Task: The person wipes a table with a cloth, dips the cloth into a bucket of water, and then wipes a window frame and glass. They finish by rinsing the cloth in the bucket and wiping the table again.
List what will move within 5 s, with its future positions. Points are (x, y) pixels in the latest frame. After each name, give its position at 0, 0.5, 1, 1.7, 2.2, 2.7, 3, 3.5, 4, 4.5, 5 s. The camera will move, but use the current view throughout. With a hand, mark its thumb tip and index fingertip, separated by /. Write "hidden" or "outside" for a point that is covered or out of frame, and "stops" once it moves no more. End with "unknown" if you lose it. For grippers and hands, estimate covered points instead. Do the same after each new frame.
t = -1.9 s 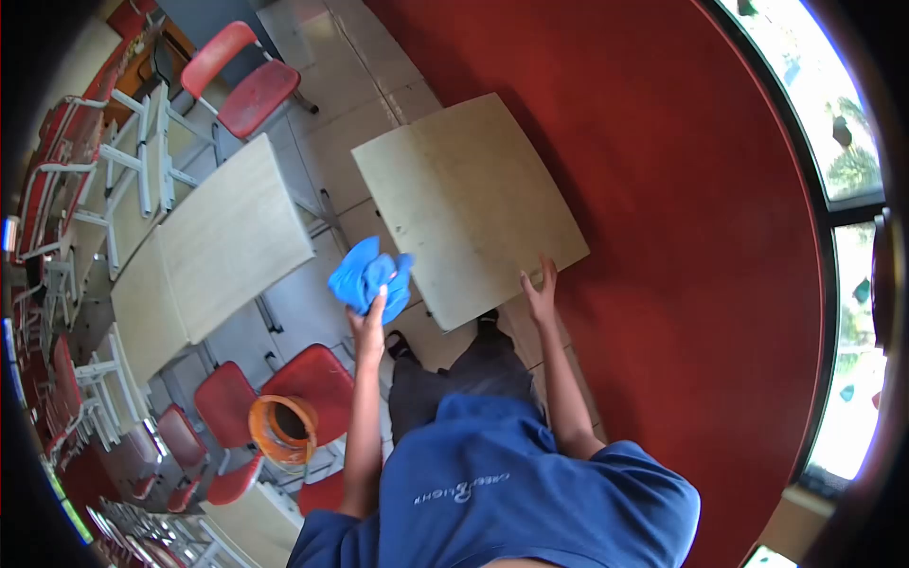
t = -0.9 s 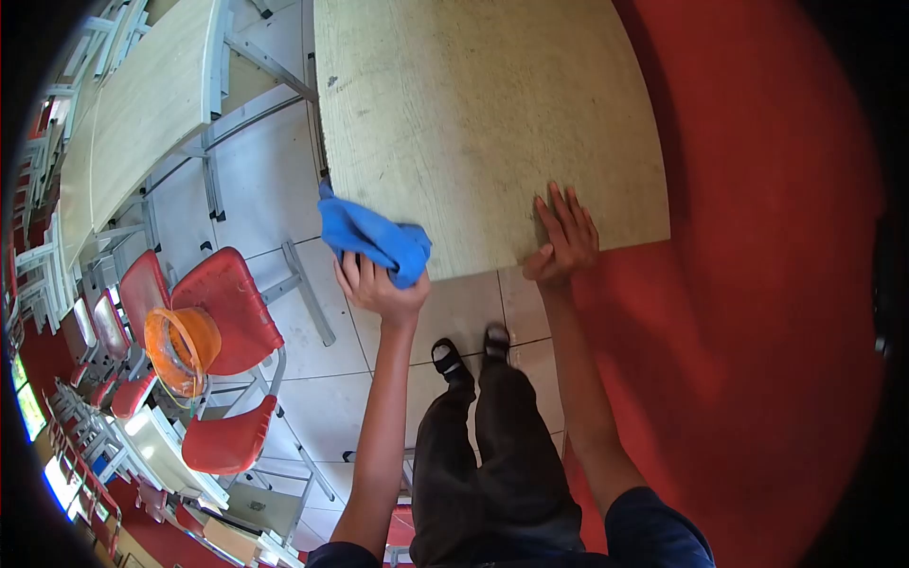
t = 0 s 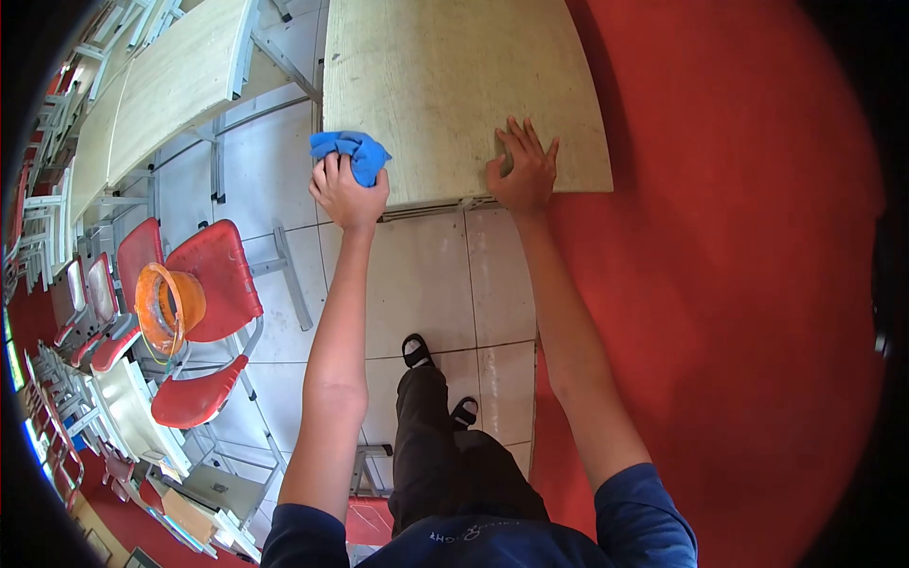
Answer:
blue cloth: (354, 152) (352, 105) (355, 54) (357, 32) (361, 14) outside outside outside outside outside outside
small light wooden desk: (457, 82) (454, 61) (449, 17) (449, 7) (450, 4) outside outside outside outside outside outside
left hand: (376, 170)/(353, 153) (372, 118)/(349, 102) (375, 65)/(356, 54) (375, 42)/(360, 32) (376, 25)/(359, 15) outside outside outside outside outside outside
right hand: (503, 157)/(501, 132) (498, 109)/(495, 88) (490, 56)/(488, 38) (486, 33)/(485, 20) (478, 15)/(483, 5) outside outside outside outside outside outside

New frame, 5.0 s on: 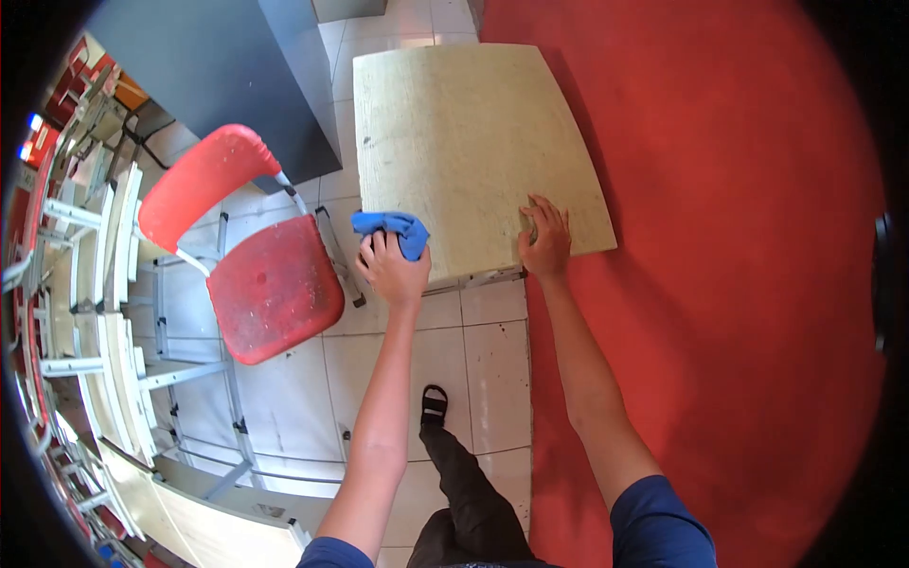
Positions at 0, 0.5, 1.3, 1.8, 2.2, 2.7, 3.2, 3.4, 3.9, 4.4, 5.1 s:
blue cloth: (395, 230) (345, 338) (124, 350) (121, 481) outside outside hidden hidden outside outside hidden
left hand: (420, 245)/(395, 228) (362, 370)/(340, 333) (122, 384)/(128, 345) (131, 496)/(125, 474) unknown
right hand: (529, 230)/(527, 210) (465, 349)/(462, 332) (168, 381)/(232, 347) (108, 461)/(123, 470) outside outside unknown

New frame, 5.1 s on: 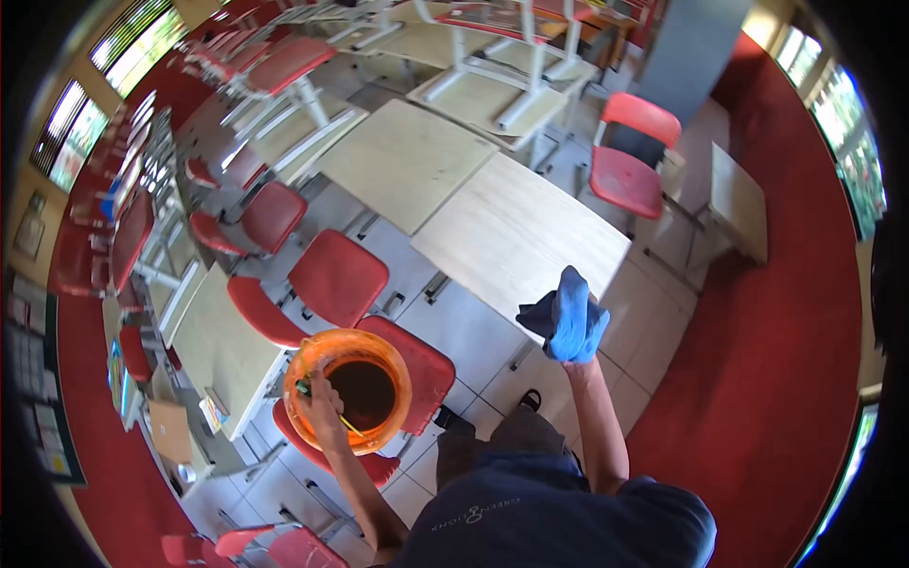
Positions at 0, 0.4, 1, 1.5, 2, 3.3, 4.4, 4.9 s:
blue cloth: (567, 318) (689, 333) (761, 336) (755, 228) (715, 167) (655, 132) (638, 144) (614, 163)
orange bucket: (351, 390) (524, 331) (677, 240) (675, 204) (664, 180) (627, 134) (614, 157) (613, 157)
left hand: (315, 366)/(318, 378) (489, 298)/(488, 321) (682, 193)/(679, 207) (669, 179)/(673, 193) (660, 159)/(669, 171) (634, 118)/(637, 122) (610, 132)/(607, 137) (595, 138)/(591, 145)
right hand: (564, 291)/(557, 292) (717, 328)/(695, 317) (773, 334)/(765, 328) (775, 227)/(757, 217) (723, 154)/(708, 157) (657, 132)/(655, 130) (645, 136)/(634, 141) (616, 158)/(614, 160)

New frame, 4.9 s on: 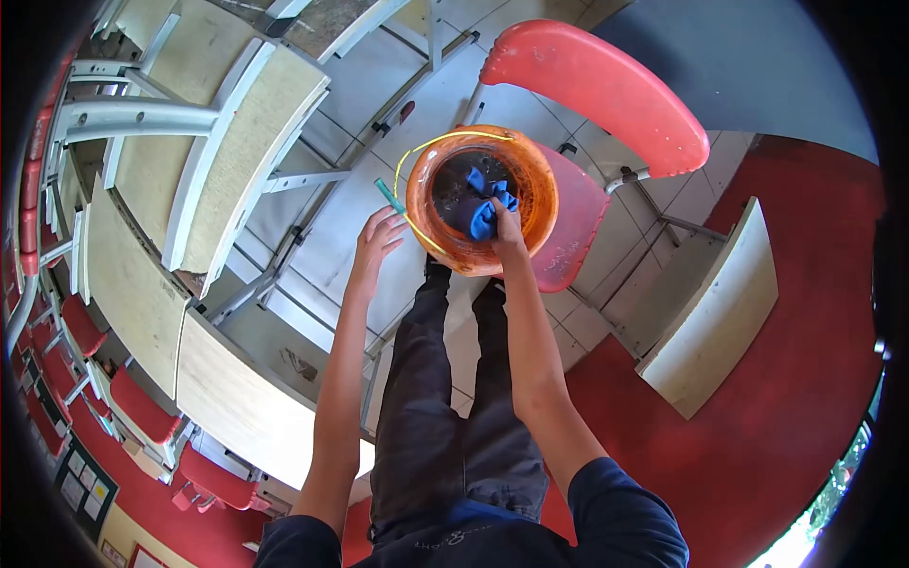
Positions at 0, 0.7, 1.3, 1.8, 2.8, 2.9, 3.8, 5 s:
blue cloth: (484, 206) (487, 208) (504, 215) (550, 237) (560, 471) (524, 468) (566, 467) hidden
left hand: (387, 220)/(394, 210) (375, 301)/(375, 297) (364, 271)/(366, 264) (334, 278)/(335, 273) (621, 349)/(623, 336) (684, 363)/(686, 350) (727, 243)/(723, 231) unknown
right hand: (490, 199)/(492, 190) (483, 198)/(495, 189) (474, 226)/(464, 206) (568, 239)/(565, 224) (573, 475)/(574, 467) (541, 468)/(540, 464) (581, 467)/(581, 466) unknown

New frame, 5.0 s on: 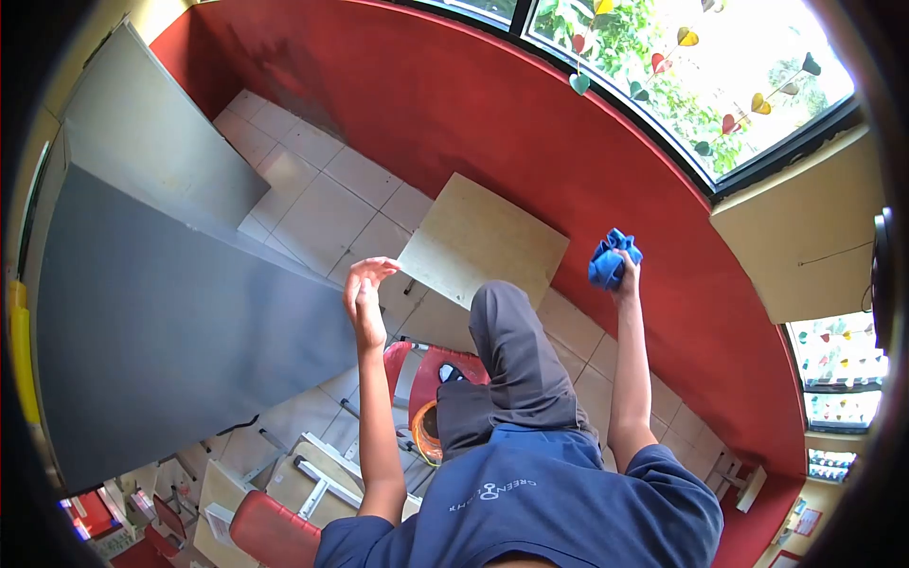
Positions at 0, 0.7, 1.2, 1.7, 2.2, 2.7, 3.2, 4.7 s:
blue cloth: (612, 260) (612, 205) (632, 203) (687, 204) (681, 179) (715, 184) (722, 201) (694, 182)
paper heart garlands: (585, 40) (585, 40) (585, 40) (585, 40) (585, 40) (585, 40) (585, 40) (605, 35)
left hand: (369, 281)/(381, 260) (382, 205)/(392, 196) (487, 32)/(495, 30) outside outside outside (710, 79)/(714, 66) (652, 24)/(644, 17)
right hand: (617, 250)/(616, 241) (617, 195)/(618, 193) (644, 193)/(636, 191) (699, 198)/(689, 194) (696, 175)/(689, 173) (743, 198)/(733, 189) (741, 211)/(729, 215) (698, 184)/(706, 201)

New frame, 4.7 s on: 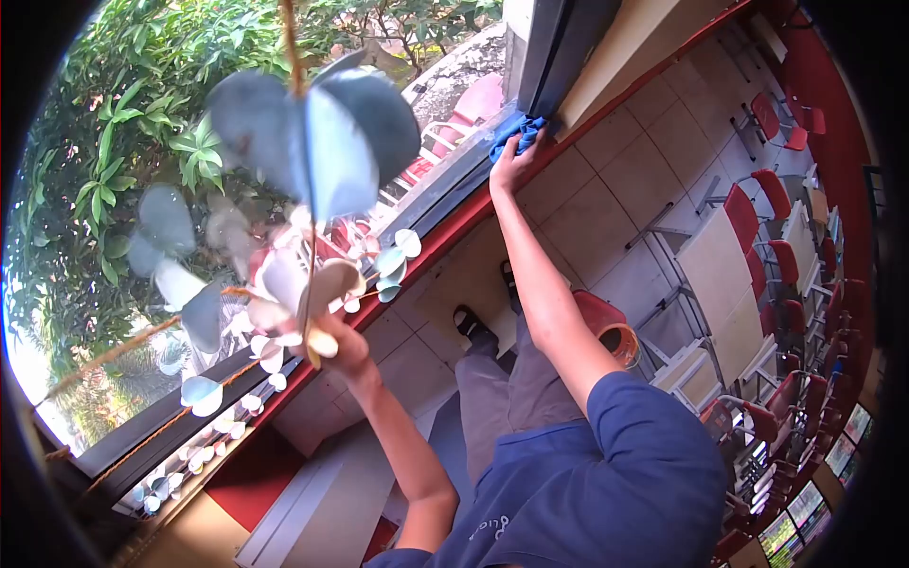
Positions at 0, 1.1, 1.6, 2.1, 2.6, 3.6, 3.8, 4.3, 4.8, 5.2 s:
blue cloth: (516, 135) (329, 311) (422, 214) (517, 110) (387, 248) (389, 232) (390, 229) (534, 100) hidden hidden
paper heart garlands: (305, 277) (199, 407) (223, 359) (245, 387) (236, 398) (240, 386) (227, 403) (213, 419) (280, 446) (214, 401)
left hand: (310, 299)/(290, 292) (189, 436)/(167, 434) (194, 430)/(190, 433) (205, 446)/(200, 450) (193, 462)/(187, 449) (188, 506)/(172, 495) (178, 510)/(170, 495) (174, 493)/(168, 477) (190, 504)/(177, 472) (172, 489)/(150, 473)
right hand: (521, 133)/(544, 125) (325, 320)/(345, 302) (425, 201)/(435, 196) (549, 111)/(544, 114) (403, 238)/(415, 232) (316, 287)/(303, 289) (400, 203)/(382, 203) (552, 91)/(538, 86) (427, 154)/(470, 138) (273, 373)/(261, 364)

